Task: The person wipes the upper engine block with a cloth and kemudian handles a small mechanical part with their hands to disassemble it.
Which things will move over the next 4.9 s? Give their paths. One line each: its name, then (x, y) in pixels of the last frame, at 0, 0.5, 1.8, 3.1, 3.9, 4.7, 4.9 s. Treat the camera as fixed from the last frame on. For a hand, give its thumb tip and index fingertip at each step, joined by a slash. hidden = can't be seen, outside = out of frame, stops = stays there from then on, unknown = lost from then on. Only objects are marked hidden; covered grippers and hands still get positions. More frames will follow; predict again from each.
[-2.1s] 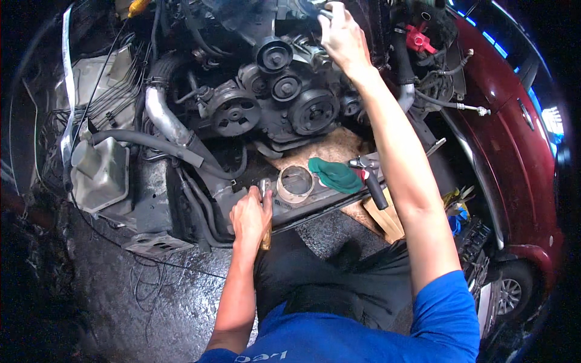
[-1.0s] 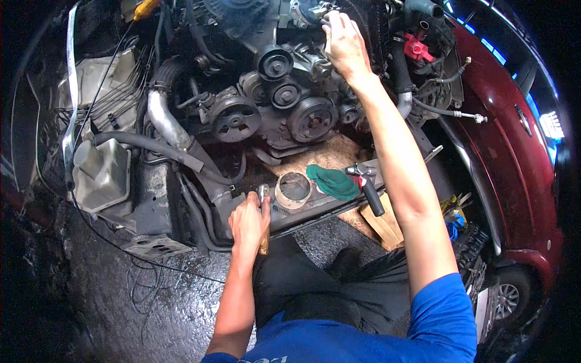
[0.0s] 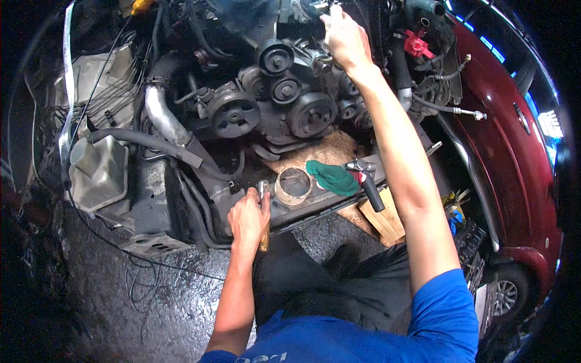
green and red cloth: (333, 178) (333, 178) (315, 151) (293, 48) (281, 67) (265, 80) (264, 73)
silver deep socket: (332, 11) (381, 88) (404, 169) (403, 161) (404, 169) stops
left hand: (267, 194)/(256, 200) (267, 201)/(254, 197) (297, 127)/(308, 125) (316, 52)/(307, 59) (328, 54)/(311, 52) (312, 65)/(304, 42) (309, 61)/(298, 38)
right hand: (321, 17)/(331, 13) (378, 93)/(380, 81) (397, 166)/(396, 171) (396, 157)/(393, 161) (397, 165)/(395, 170) stops

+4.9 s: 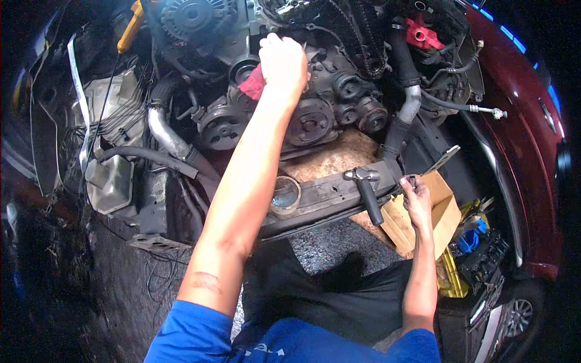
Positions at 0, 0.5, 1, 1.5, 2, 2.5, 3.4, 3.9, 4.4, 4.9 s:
green and red cloth: (253, 84) (293, 77) (290, 89) (225, 79) (278, 72) (287, 72) (274, 82) (301, 75) (304, 57) (300, 58)
silver deep socket: (411, 182) (415, 183) (443, 125) (441, 129) stops
left hand: (297, 67)/(281, 45) (287, 55)/(277, 48) (285, 72)/(276, 64) (275, 45)/(268, 45) (272, 61)/(271, 52) (283, 49)/(272, 54) (272, 59)/(260, 66) (282, 35)/(277, 42) (303, 57)/(290, 49) (299, 57)/(285, 56)
right hand: (402, 178)/(400, 184) (410, 177)/(407, 176) (441, 124)/(444, 120) (438, 126)/(441, 123) (436, 126)/(440, 124) (436, 126)/(440, 125) stops

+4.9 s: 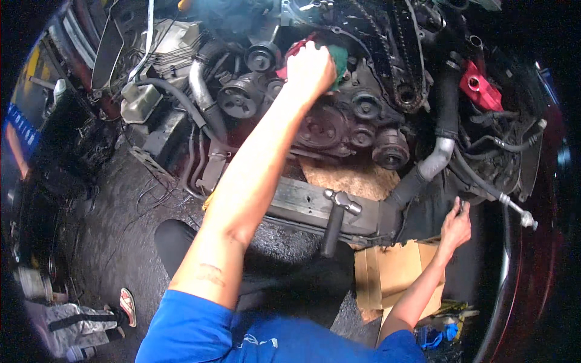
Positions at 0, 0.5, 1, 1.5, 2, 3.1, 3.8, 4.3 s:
green and red cloth: (335, 62) (315, 65) stops
silver deep socket: (461, 205) (454, 189) (442, 166) (420, 132) (337, 18) (350, 3) (352, 5) hidden
left hand: (331, 59)/(320, 55) (281, 96)/(274, 81) (159, 134)/(153, 132) (159, 133)/(157, 127) (162, 132)/(160, 132) stops
right hand: (457, 198)/(462, 204) (462, 198)/(468, 201) (462, 191)/(469, 193) (412, 132)/(418, 121) (328, 15)/(343, 21) outside/(362, 12) (355, 5)/(359, 10) (346, 7)/(361, 14)

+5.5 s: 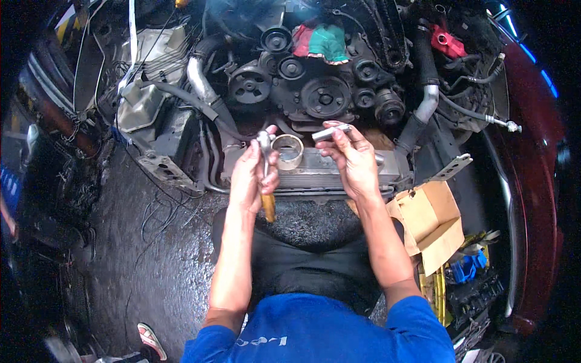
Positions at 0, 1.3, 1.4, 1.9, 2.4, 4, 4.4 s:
yellow-handled ratchet wrench: (266, 176) (297, 166) (301, 165) (315, 161) (357, 36) (346, 25) (338, 28)
silver deep socket: (325, 134) (298, 158) (301, 159) (333, 119) outside outside outside
left hand: (251, 141)/(270, 130) (291, 168)/(295, 149) (297, 168)/(299, 147) (278, 163)/(276, 148) (163, 140)/(159, 142) stops
right hand: (336, 131)/(327, 125) (314, 146)/(306, 150) (316, 143)/(307, 147) (328, 132)/(321, 130) (341, 4)/(341, 7) outside/(332, 3) outside

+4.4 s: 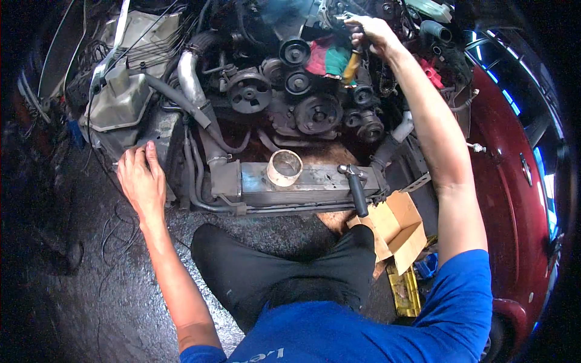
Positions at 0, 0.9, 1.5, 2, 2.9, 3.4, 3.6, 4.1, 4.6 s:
yellow-handled ratchet wrench: (356, 54) (369, 54) (366, 51) (366, 51) (371, 54) (381, 48) (382, 56) (359, 50) (356, 51)
right hand: (347, 21)/(345, 23) (350, 21)/(352, 24) (357, 20)/(357, 16) (352, 18)/(351, 22) (347, 18)/(347, 21) (354, 22)/(359, 24) (350, 27)/(360, 28) (349, 16)/(347, 19) (349, 14)/(354, 16)

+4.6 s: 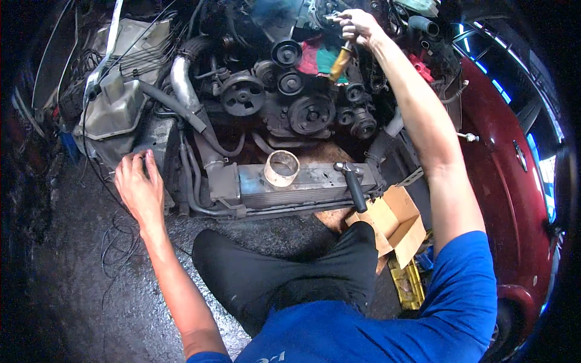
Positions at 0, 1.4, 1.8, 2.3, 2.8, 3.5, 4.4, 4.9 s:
yellow-handled ratchet wrench: (346, 50) (344, 49) (370, 43) (370, 41) (354, 62) (347, 54) (378, 33) (366, 103)
silver deep socket: (333, 17) (331, 16) (333, 16) (330, 16) (337, 28) (331, 17) (333, 20) (351, 59)
right hand: (338, 14)/(342, 15) (339, 14)/(336, 21) (340, 25)/(343, 22) (337, 15)/(347, 19) (335, 29)/(340, 33) (333, 29)/(338, 21) (334, 30)/(337, 22) (350, 63)/(349, 62)

